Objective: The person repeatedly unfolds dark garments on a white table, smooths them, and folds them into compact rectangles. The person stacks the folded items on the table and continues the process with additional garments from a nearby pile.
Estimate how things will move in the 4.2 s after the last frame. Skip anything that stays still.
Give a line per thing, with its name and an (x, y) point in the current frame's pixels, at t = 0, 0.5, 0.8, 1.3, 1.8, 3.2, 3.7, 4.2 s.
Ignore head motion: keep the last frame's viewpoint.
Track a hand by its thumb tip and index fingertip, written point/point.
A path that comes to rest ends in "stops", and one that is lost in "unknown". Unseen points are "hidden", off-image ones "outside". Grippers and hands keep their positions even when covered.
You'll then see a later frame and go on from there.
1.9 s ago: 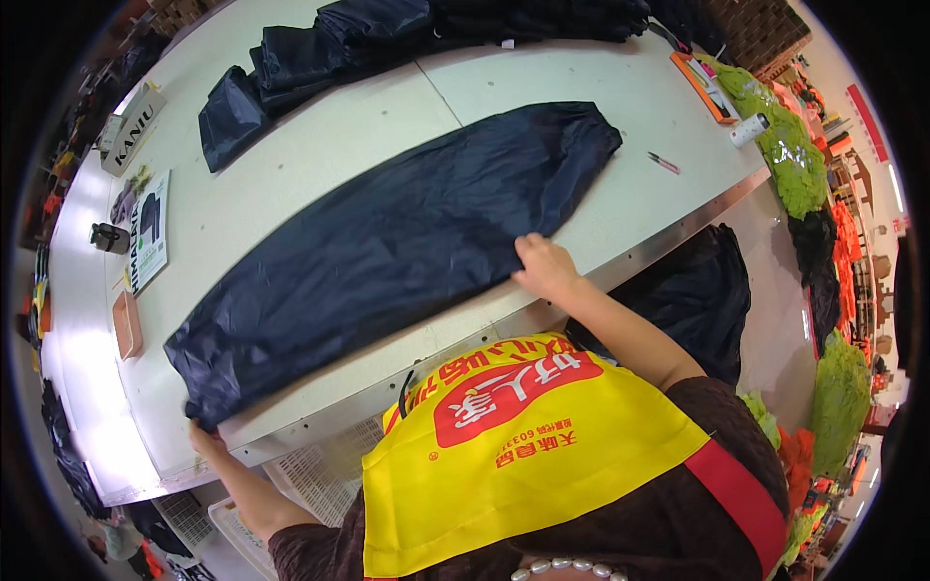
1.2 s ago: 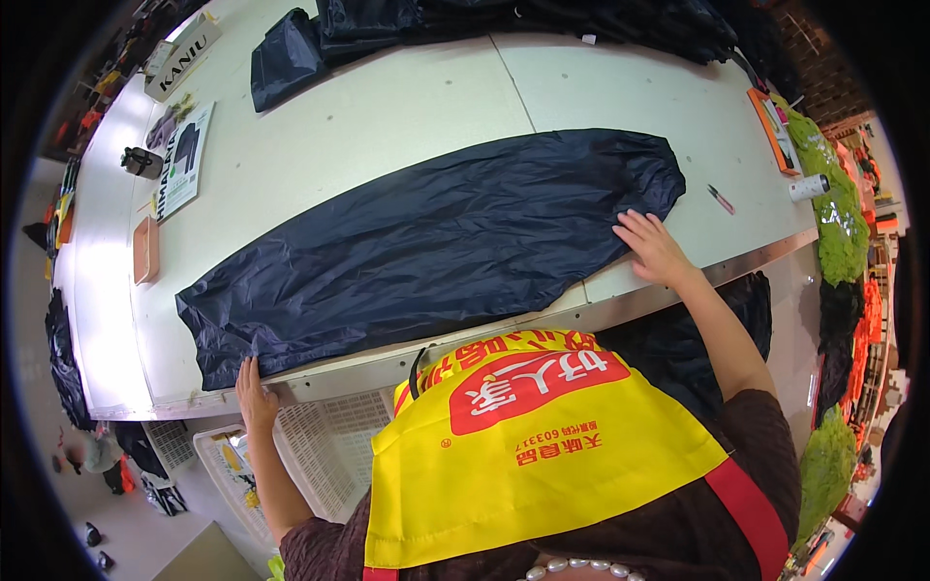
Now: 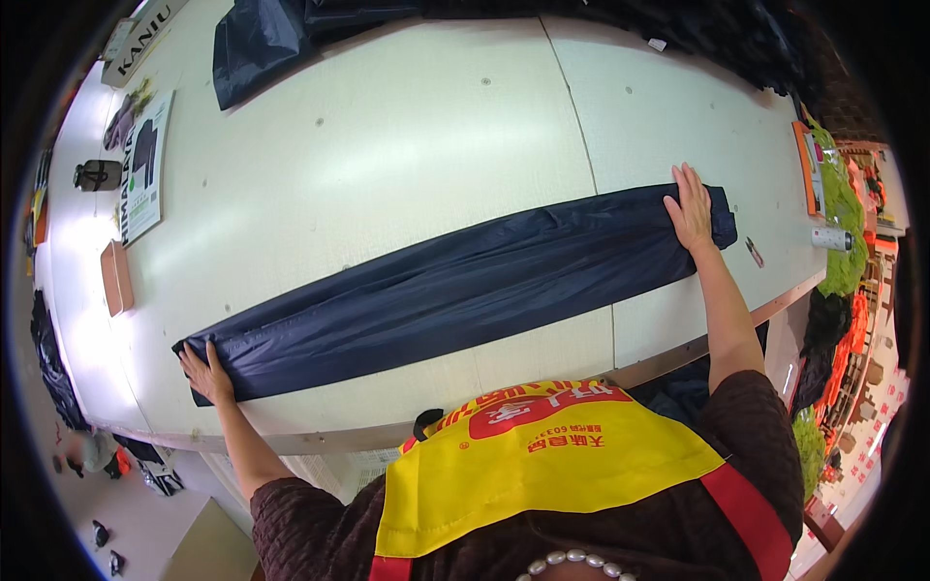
navy rain pants: (462, 288) (444, 257) (469, 249) (566, 166) (585, 230) (635, 253) (618, 229) (615, 230)
left hand: (208, 346)/(183, 346) (213, 369)/(217, 377) (199, 365)/(202, 357) (645, 232)/(684, 166) (655, 265)/(684, 234) (656, 255)/(647, 234) (603, 260)/(597, 211) (612, 276)/(606, 220)
right hand: (666, 193)/(676, 165) (607, 217)/(618, 188) (426, 353)/(407, 295) (410, 374)/(386, 328) (428, 379)/(416, 342) (560, 245)/(529, 233) (589, 246)/(581, 212) (660, 201)/(651, 191)

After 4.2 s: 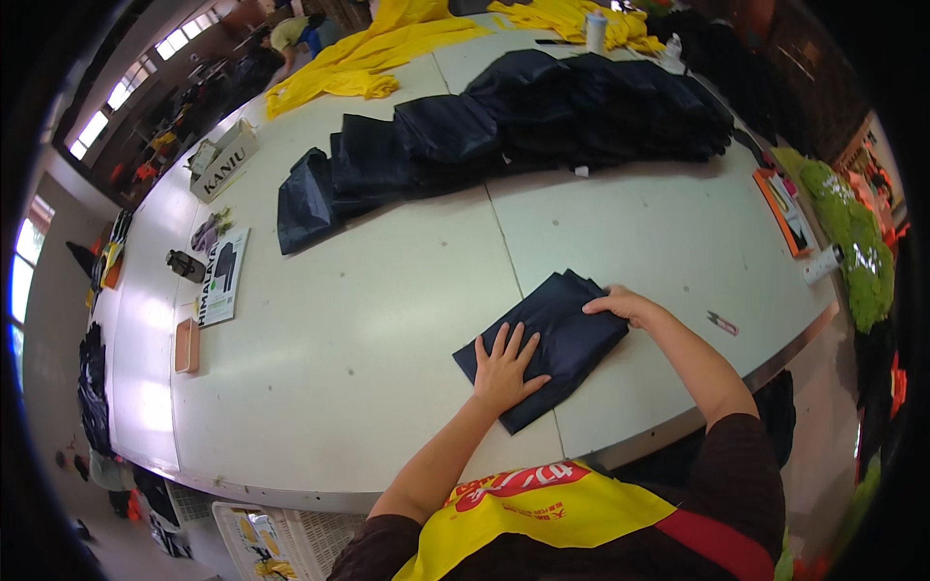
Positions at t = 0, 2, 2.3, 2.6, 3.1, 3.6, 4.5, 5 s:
navy rain pants: hidden (691, 536) (695, 521) (722, 543) (754, 562) outside outside outside
left hand: (546, 378)/(533, 334) (430, 388)/(404, 373) (494, 415)/(469, 393) (607, 462)/(602, 438) (752, 556)/(755, 548) outside outside outside
right hand: (586, 309)/(591, 304) (668, 569)/(664, 570) (725, 553)/(715, 552) (742, 563)/(743, 563) outside outside/(704, 530) outside outside/(618, 579)

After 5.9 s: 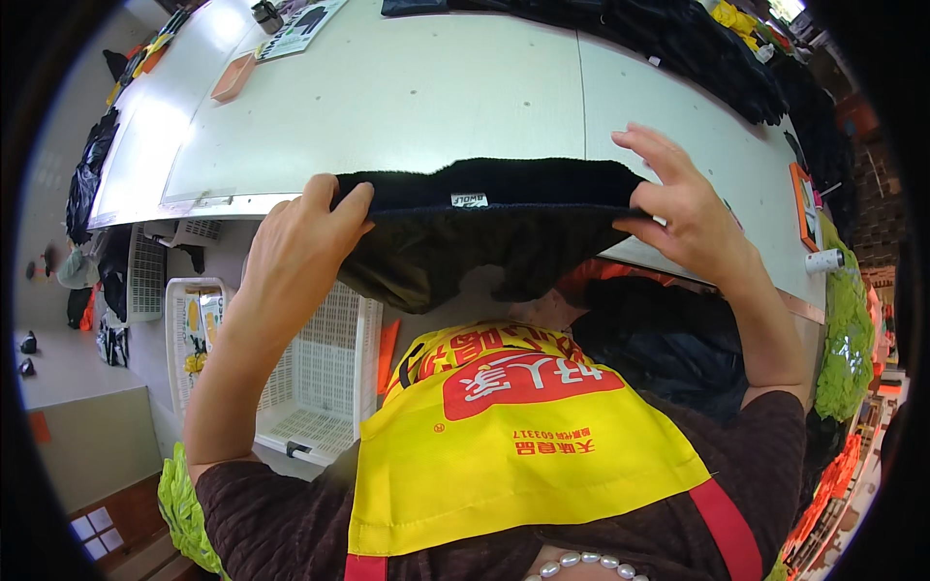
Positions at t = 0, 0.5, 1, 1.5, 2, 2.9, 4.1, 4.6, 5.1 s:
navy rain pants: (487, 235) (482, 244) (469, 408) (508, 193) (546, 138) (445, 179) outside (457, 108) (489, 104)
left hand: (353, 227)/(357, 188) (339, 234)/(325, 214) (425, 281)/(428, 255) (360, 214)/(380, 221) (444, 229)/(486, 226) (298, 299)/(305, 285) unknown
right hand: (627, 216)/(649, 207) (619, 208)/(609, 187) (598, 387)/(570, 375) (552, 97)/(527, 35) (648, 50)/(625, 18) (596, 21)/outside unknown

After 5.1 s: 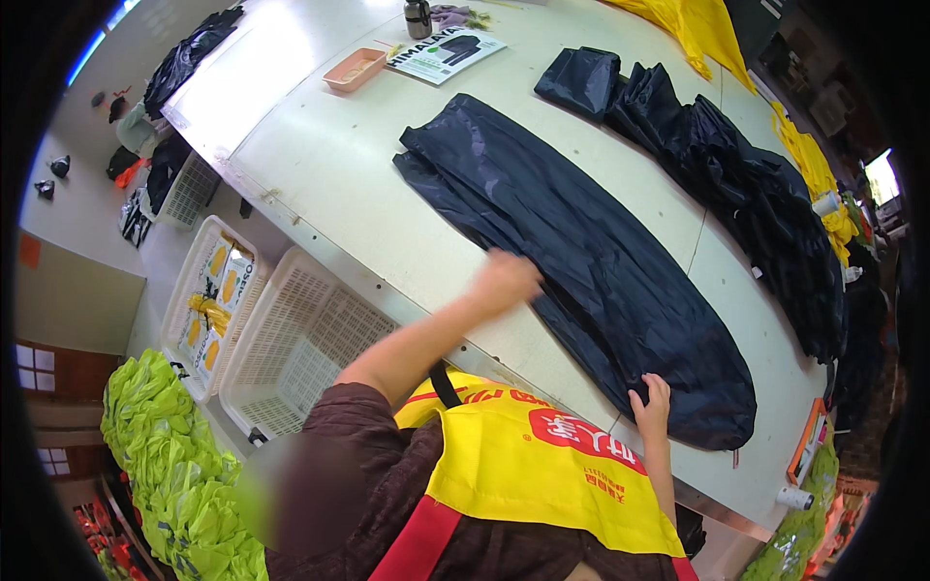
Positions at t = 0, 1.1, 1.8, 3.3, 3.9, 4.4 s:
navy rain pants: (589, 261) (576, 236) (599, 272) (653, 198) (580, 293) (582, 293)
left hand: (529, 288)/(526, 278) (426, 146)/(418, 139) (410, 163)/(407, 149) (318, 111)/(327, 102) (335, 191)/(337, 199) (338, 192)/(339, 193)
right hand: (633, 394)/(647, 376) (649, 407)/(651, 385) (638, 402)/(642, 382) (713, 403)/(728, 384) (717, 378)/(707, 382) (716, 418)/(714, 421)

